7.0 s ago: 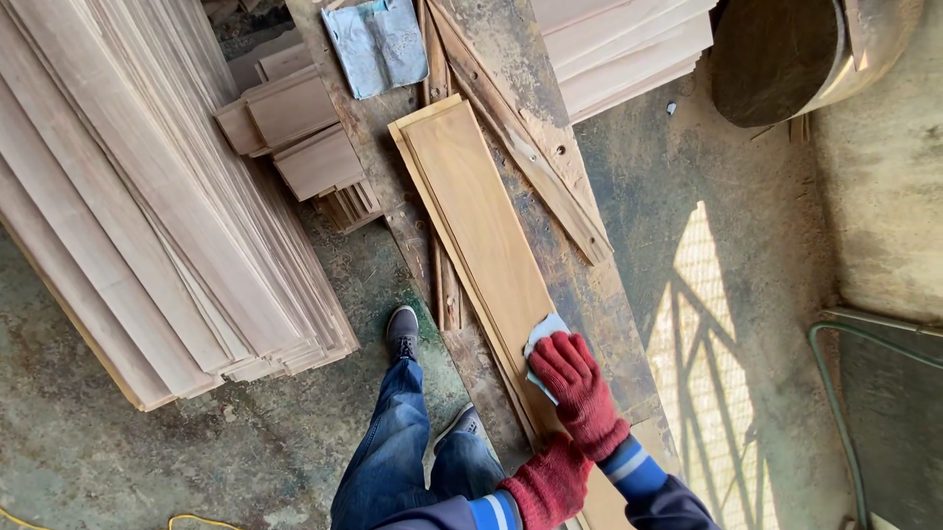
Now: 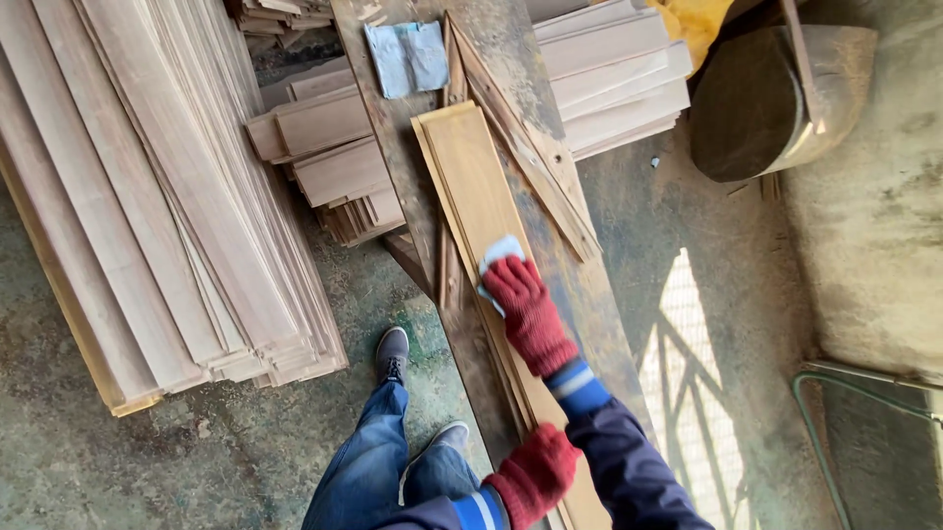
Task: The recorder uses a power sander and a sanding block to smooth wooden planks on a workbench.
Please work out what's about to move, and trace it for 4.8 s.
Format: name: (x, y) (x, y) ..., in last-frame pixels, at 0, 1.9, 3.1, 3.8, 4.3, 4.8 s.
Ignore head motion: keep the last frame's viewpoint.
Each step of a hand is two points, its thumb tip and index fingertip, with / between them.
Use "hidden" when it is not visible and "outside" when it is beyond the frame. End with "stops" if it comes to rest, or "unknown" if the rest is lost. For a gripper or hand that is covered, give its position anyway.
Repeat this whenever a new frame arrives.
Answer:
long tan wooden plank: (513, 327) (516, 315) (581, 378) (577, 349) (553, 326) (547, 360)
light blue sandpaper pad: (500, 259) (581, 380) (557, 222) (544, 185) (589, 337) (551, 279)
left hand: (568, 460)/(570, 453) outside (477, 279)/(487, 248) (485, 296)/(490, 243) (480, 300)/(486, 243) (472, 305)/(481, 244)
right hand: (490, 296)/(484, 276) (586, 409)/(555, 394) (533, 243)/(536, 241) (529, 207)/(520, 203) (577, 352)/(563, 349) (535, 300)/(537, 287)

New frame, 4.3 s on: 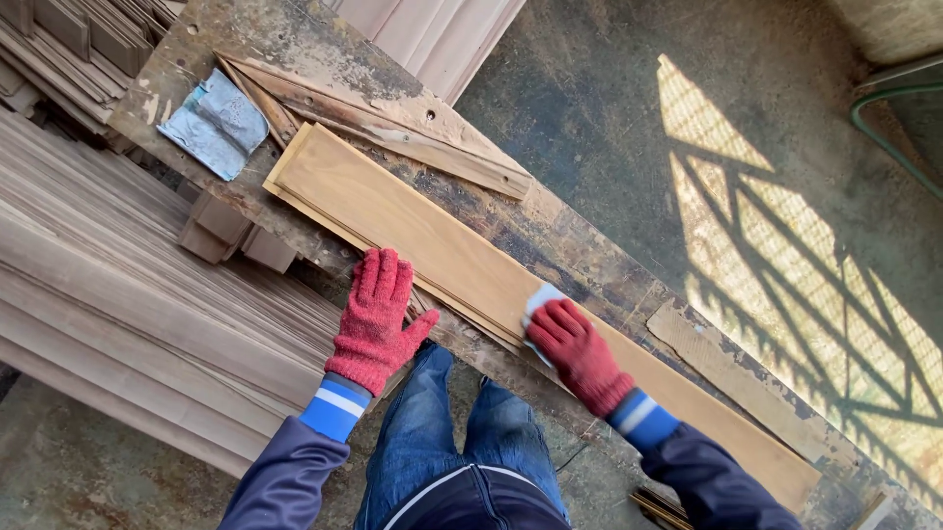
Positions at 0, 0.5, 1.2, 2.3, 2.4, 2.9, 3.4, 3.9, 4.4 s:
long tan wooden plank: (516, 297) (535, 319) (541, 323) (561, 342) (552, 336) (551, 339) (558, 347) (557, 335) (547, 329)
light blue sandpaper pad: (541, 306) (486, 258) (555, 333) (550, 305) (500, 266) (737, 442) (677, 387) (716, 404) (697, 381)
left hand: (437, 313)/(407, 264) (433, 321)/(405, 266) (434, 322)/(402, 266) (427, 322)/(396, 265) (427, 323)/(396, 265) (431, 321)/(398, 269) (442, 319)/(398, 276) (534, 280)/(495, 250) (530, 278)/(492, 247)
right hand: (533, 332)/(524, 329) (483, 288)/(477, 275) (546, 375)/(542, 342) (523, 330)/(530, 309) (480, 315)/(485, 280) (705, 419)/(713, 421) (648, 406)/(658, 386) (716, 427)/(695, 415) (703, 404)/(681, 396)

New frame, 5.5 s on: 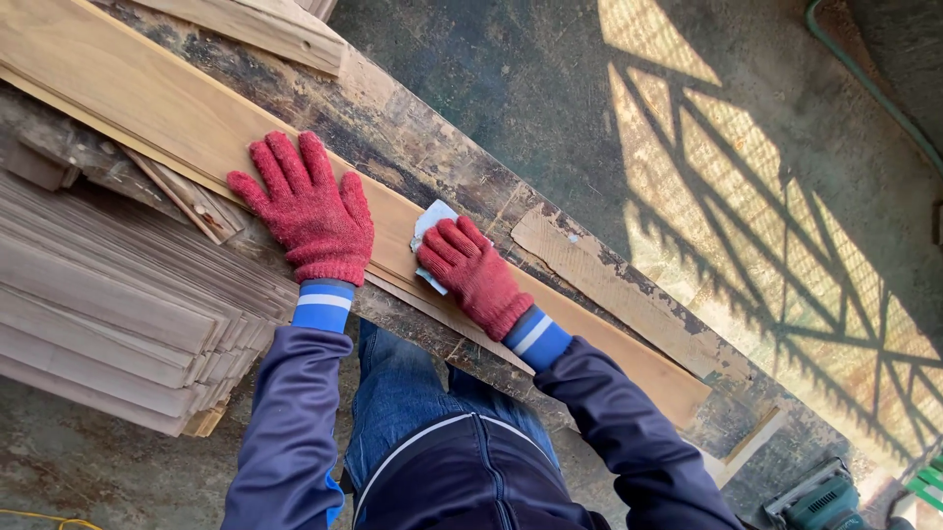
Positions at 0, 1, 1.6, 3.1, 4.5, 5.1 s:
long tan wooden plank: (380, 224) (410, 247) (409, 246) (499, 310) (472, 293) (494, 298)
light blue sandpaper pad: (433, 230) (635, 347) (601, 374) (645, 385) (686, 389) (698, 396)
left hand: (356, 176)/(307, 139) (372, 189)/(352, 140) (383, 185)/(370, 140) (520, 285)/(498, 236) (520, 287)/(502, 241) (524, 287)/(505, 240)
right hand: (433, 262)/(429, 256) (591, 352)/(609, 337) (554, 372)/(574, 357) (615, 400)/(628, 380) (652, 376)/(671, 370) (669, 386)/(679, 378)

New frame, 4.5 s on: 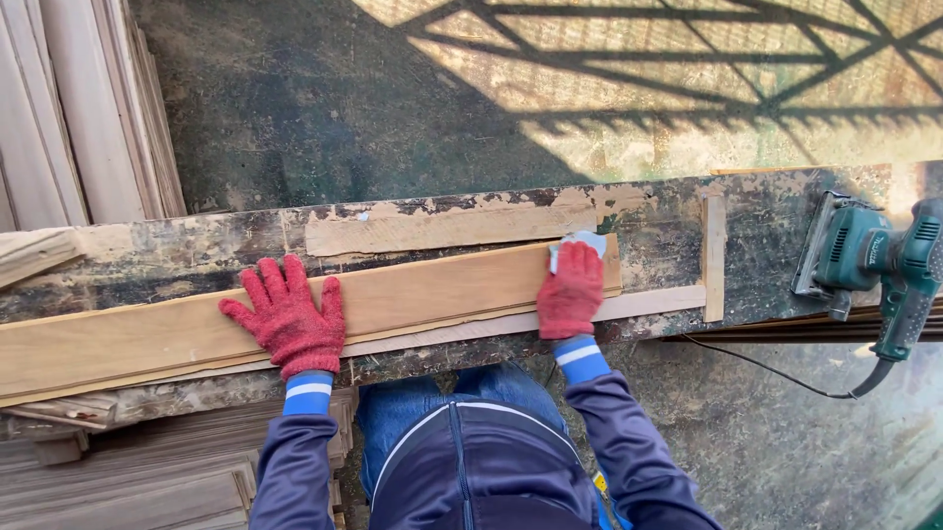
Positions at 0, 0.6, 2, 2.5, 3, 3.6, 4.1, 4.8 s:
long tan wooden plank: (295, 317) (321, 306) (287, 273) (324, 297) (390, 337) (420, 316) (448, 303) (369, 324)
light blue sandpaper pad: (579, 246) (605, 241) (684, 363) (705, 328) (688, 344) (707, 265) (684, 263) (511, 309)
left hand: (333, 281)/(291, 260) (334, 280)/(290, 257) (265, 297)/(251, 285) unknown
right hand: (544, 258)/(552, 240) (574, 253)/(578, 239) (683, 371)/(687, 359) (708, 332)/(706, 329) (669, 384)/(677, 350) (676, 283)/(694, 265) (664, 280)/(670, 268) (494, 341)/(490, 312)

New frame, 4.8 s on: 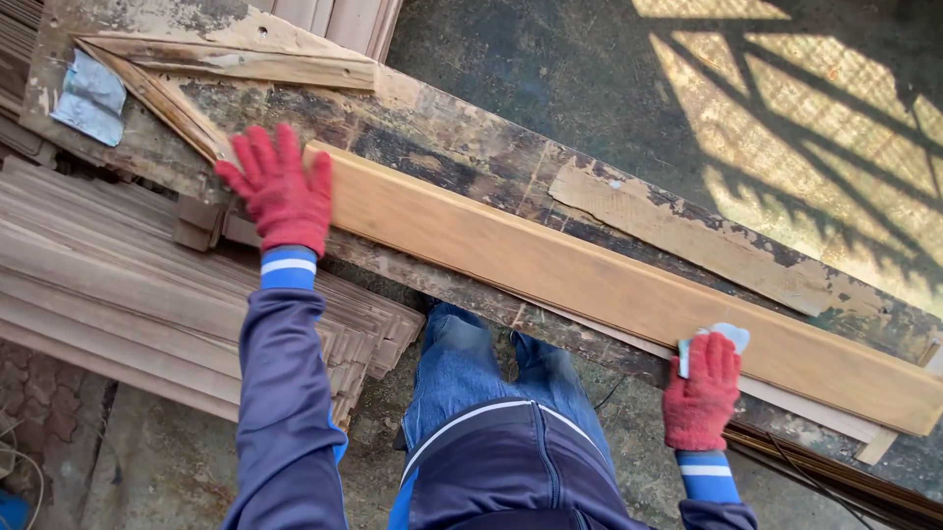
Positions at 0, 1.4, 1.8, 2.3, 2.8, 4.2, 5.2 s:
long tan wooden plank: (589, 283) (494, 229) (480, 221) (474, 223) (498, 233) (611, 287) (608, 272)
light blue sandpaper pad: (716, 342) (377, 202) (407, 202) (406, 204) (403, 203) (750, 357) (612, 279)
left hand: (331, 160)/(279, 128) (328, 166)/(316, 133) (326, 163)/(317, 131) (324, 162)/(314, 131) (326, 165)/(317, 135) (483, 175)/(459, 128) (521, 188)/(487, 143)
right hand: (672, 360)/(693, 334) (384, 237)/(361, 221) (407, 234)/(385, 220) (405, 233)/(384, 217) (397, 235)/(378, 215) (696, 373)/(722, 346) (614, 325)/(600, 291)

